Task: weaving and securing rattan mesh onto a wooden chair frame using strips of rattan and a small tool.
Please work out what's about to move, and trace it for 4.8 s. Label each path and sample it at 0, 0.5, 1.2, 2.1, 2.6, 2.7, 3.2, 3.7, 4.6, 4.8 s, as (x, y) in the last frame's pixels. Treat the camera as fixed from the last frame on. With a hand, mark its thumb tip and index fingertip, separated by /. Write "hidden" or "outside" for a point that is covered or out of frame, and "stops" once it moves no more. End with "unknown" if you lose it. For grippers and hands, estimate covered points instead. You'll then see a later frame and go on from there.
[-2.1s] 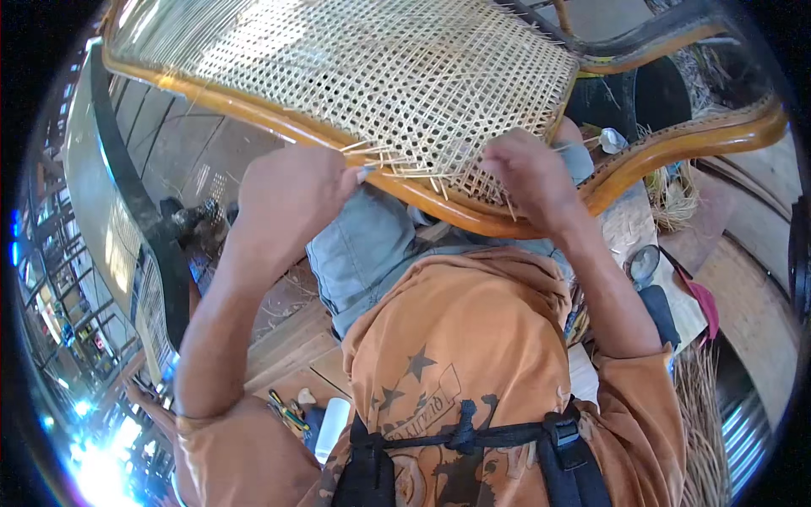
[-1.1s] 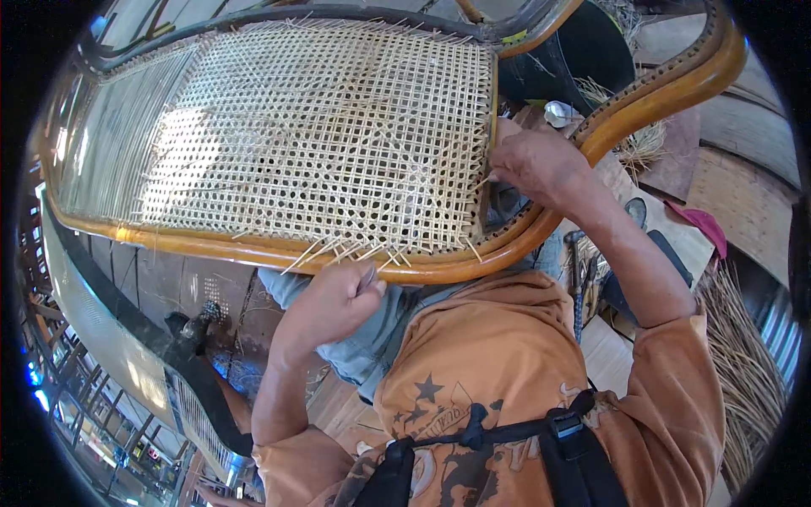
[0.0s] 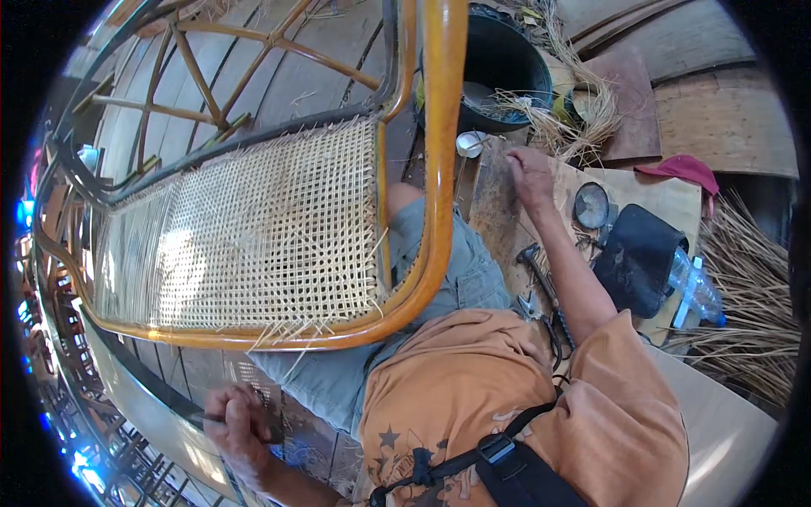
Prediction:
small knife with black wrapped handle: (215, 418) (269, 363) (338, 296) (345, 280) (346, 282) (344, 280) (336, 278) (342, 279) (327, 298) (331, 297)
thin glue applicator stick: (497, 148) (485, 149) (480, 167) (408, 232) (400, 235) (400, 239) (466, 217) (545, 159) hidden hidden
long thin rattan strip: (379, 241) (379, 241) (376, 240) (377, 237) (378, 238) (378, 238) (369, 244) hidden hidden (351, 263)
left hand: (229, 399)/(241, 402) (312, 265)/(318, 269) (367, 249)/(368, 258) (373, 246)/(375, 251) (375, 248)/(375, 255) (373, 248)/(373, 255) (369, 247)/(363, 262) (366, 252)/(362, 268) (333, 316)/(318, 316) (331, 311)/(320, 315)
right hand: (512, 157)/(511, 151) (489, 144)/(489, 142) (486, 145)/(490, 146) (425, 232)/(432, 236) (419, 235)/(419, 231) (417, 238)/(417, 232) (507, 237)/(498, 225) (572, 176)/(565, 167) (494, 185)/(491, 176) (385, 240)/(378, 238)

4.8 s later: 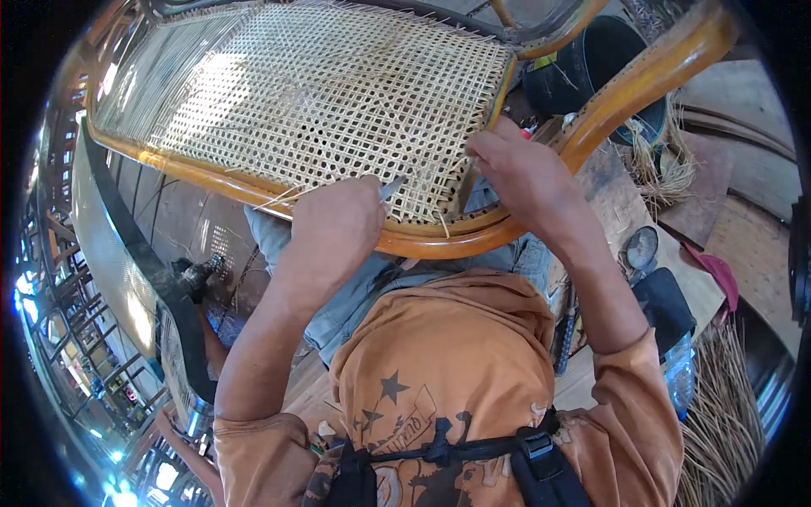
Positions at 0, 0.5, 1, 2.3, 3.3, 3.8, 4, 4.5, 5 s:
small knife with black wrapped handle: (389, 189) (397, 194) (376, 224) (498, 158) (509, 163) (516, 150) (517, 154) (511, 154) (536, 95)
long thin rattan strip: (431, 165) (467, 168) hidden hidden hidden (296, 241) stops
left hand: (382, 204)/(365, 202) (391, 208)/(371, 211) (364, 226)/(348, 228) (385, 222)/(365, 211) (388, 218)/(367, 221) (445, 214)/(439, 171) (467, 217)/(457, 167) (478, 216)/(465, 166) (450, 212)/(424, 153)
right hand: (490, 160)/(482, 154) (482, 160)/(479, 160) (485, 165)/(481, 159) (502, 181)/(514, 157) (524, 173)/(533, 165) (530, 161)/(537, 149) (537, 163)/(538, 149) (531, 158)/(529, 143) (526, 153)/(551, 100)

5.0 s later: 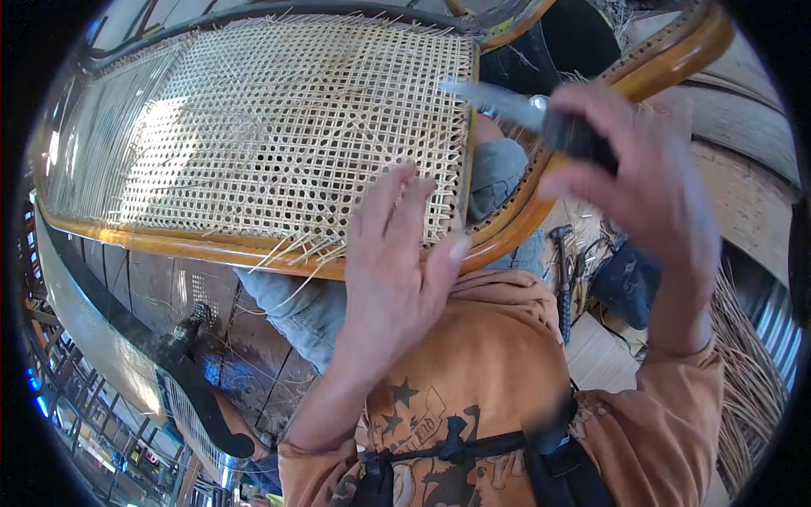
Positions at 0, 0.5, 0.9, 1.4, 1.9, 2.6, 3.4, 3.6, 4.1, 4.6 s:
small knife with black wrapped handle: (542, 119) (425, 304) (374, 323) (365, 292) (365, 289) (362, 297) (364, 290) stops
small wooden peg: hidden (585, 217) (594, 209) (462, 171) (459, 167) hidden hidden hidden hidden hidden
small wooden peg: hidden hidden hidden hidden hidden hidden hidden (594, 248) (590, 206) (474, 152)
left hand: (462, 244)/(419, 183) (412, 273)/(439, 291) (362, 299)/(386, 310) (364, 276)/(385, 287) (369, 274)/(389, 287) (360, 275)/(376, 289) (366, 274)/(384, 289) (366, 273)/(383, 286) (366, 274)/(385, 287) (374, 278)/(393, 289)
right hand: (542, 186)/(554, 120) (589, 207)/(590, 199) (593, 212)/(595, 205) (486, 165)/(467, 158) (475, 168)/(458, 161) (588, 228)/(588, 222) (591, 245)/(593, 245) (600, 246)/(599, 245) (594, 215)/(591, 210) (476, 144)/(478, 146)

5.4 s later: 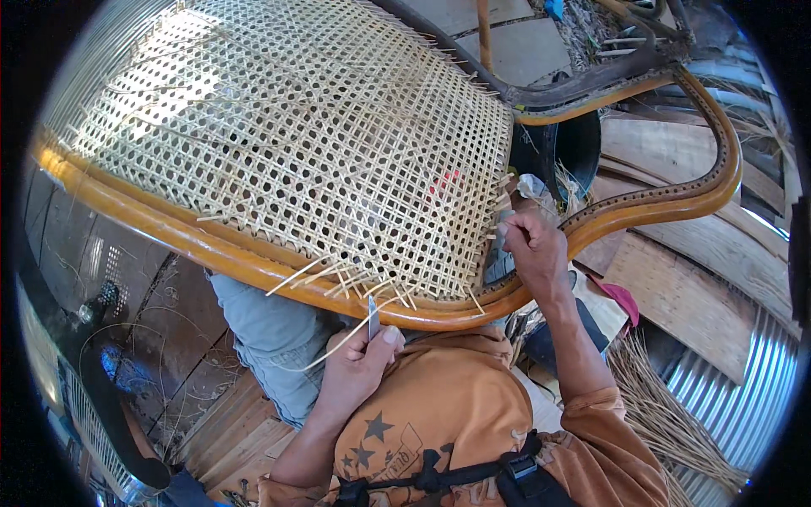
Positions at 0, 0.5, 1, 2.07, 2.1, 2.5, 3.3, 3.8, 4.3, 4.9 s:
small knife with black wrapped handle: (374, 324) (376, 328) (342, 371) (383, 272) (388, 266) (407, 267) (359, 221) (299, 235) (240, 218) hidden
long thin rattan strip: (336, 346) (336, 346) (350, 339) (463, 314) (473, 325) (427, 281) (425, 263) (424, 253) (400, 262) (324, 310)
left hand: (392, 330)/(399, 346) (392, 334)/(400, 351) (345, 373)/(372, 360) (365, 285)/(339, 272) (371, 277)/(344, 266) (384, 269)/(361, 264) (420, 283)/(406, 271) (392, 281)/(380, 269) (368, 275)/(335, 256) (258, 355)/(212, 358)
right hand: (505, 228)/(508, 228) (496, 234)/(502, 232) (416, 289)/(404, 282) (463, 304)/(451, 293) (478, 312)/(463, 303) (441, 276)/(440, 274) (425, 262)/(433, 250) (422, 256)/(427, 253) (442, 261)/(439, 254) (421, 258)/(424, 246)

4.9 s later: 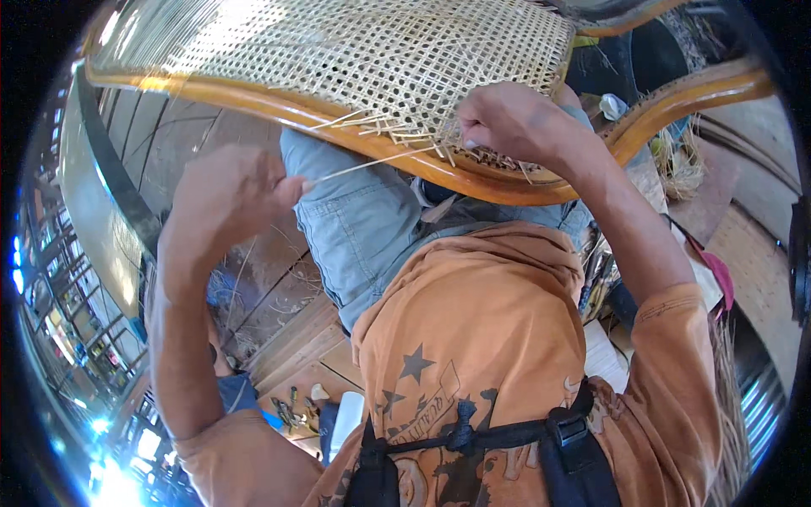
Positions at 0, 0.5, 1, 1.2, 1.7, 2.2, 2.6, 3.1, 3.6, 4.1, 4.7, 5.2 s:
small knife with black wrapped handle: hidden hidden hidden hidden (367, 164) (369, 191) (351, 186) (348, 183) (307, 167) (441, 251) (417, 250) (339, 231)
black-handled metal scissors: hidden (630, 258) (580, 280) (593, 284) (610, 290) (575, 243) (503, 224) (478, 226) (477, 244) (511, 223) (501, 211) (494, 208)
long thin rattan strip: (367, 165) (353, 154) (381, 160) (385, 165) (404, 160) (405, 174) (385, 169) (383, 167) (335, 160) (480, 253) (464, 261) (353, 230)
left hand: (295, 187)/(258, 191) (258, 182)/(254, 175) (412, 155)/(415, 134) (408, 162)/(409, 145) (424, 164)/(418, 185) (409, 171)/(380, 196) (404, 172)/(390, 202) (404, 164)/(402, 195) (362, 151)/(369, 181) (453, 242)/(446, 176) (442, 236)/(435, 187) (373, 219)/(373, 218)
right hand: (471, 133)/(477, 126) (653, 200)/(644, 205) (563, 295)/(561, 294) (561, 294)/(557, 294) (603, 287)/(596, 270) (562, 233)/(561, 229) (490, 207)/(503, 227) (462, 209)/(487, 233) (467, 228)/(491, 246) (505, 214)/(529, 247) (488, 207)/(518, 222) (486, 199)/(520, 220)

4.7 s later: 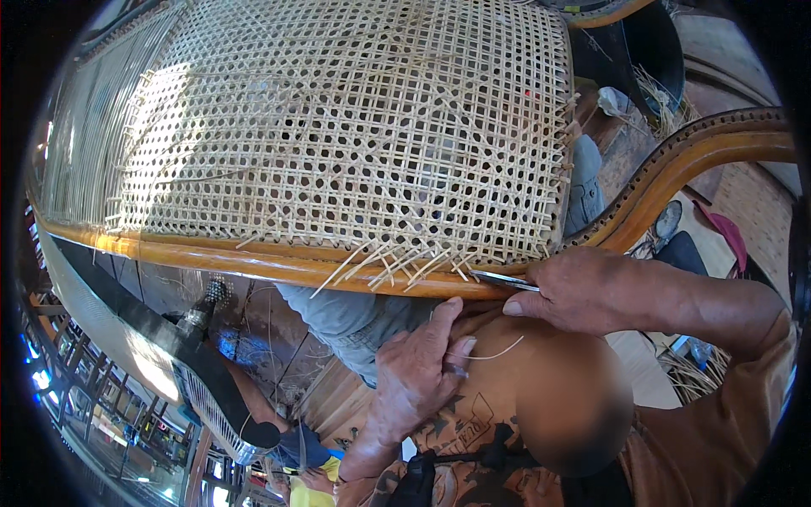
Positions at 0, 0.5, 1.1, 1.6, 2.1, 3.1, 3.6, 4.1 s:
small knife with black wrapped handle: (454, 369) (370, 352) (390, 325) (396, 323) (398, 323) (397, 323) (378, 325) (385, 324)
black-handled metal scissors: (522, 284) (517, 284) (503, 302) (504, 301) (499, 298) (489, 289) (487, 292) (475, 286)
long thin rattan strip: (497, 354) (380, 333) (409, 305) (425, 289) (430, 304) (431, 301) (412, 312) (422, 319)
left hand: (472, 341)/(456, 298) (399, 333)/(397, 322) (411, 297)/(392, 283) (414, 294)/(401, 286) (417, 297)/(408, 298) (418, 301)/(410, 293) (408, 292)/(394, 289) (411, 287)/(403, 283)
right hand: (513, 310)/(542, 298) (512, 309)/(544, 299) (496, 321)/(536, 313) (499, 326)/(523, 309) (497, 328)/(521, 311) (485, 307)/(522, 307) (480, 310)/(514, 308) (466, 313)/(502, 304)

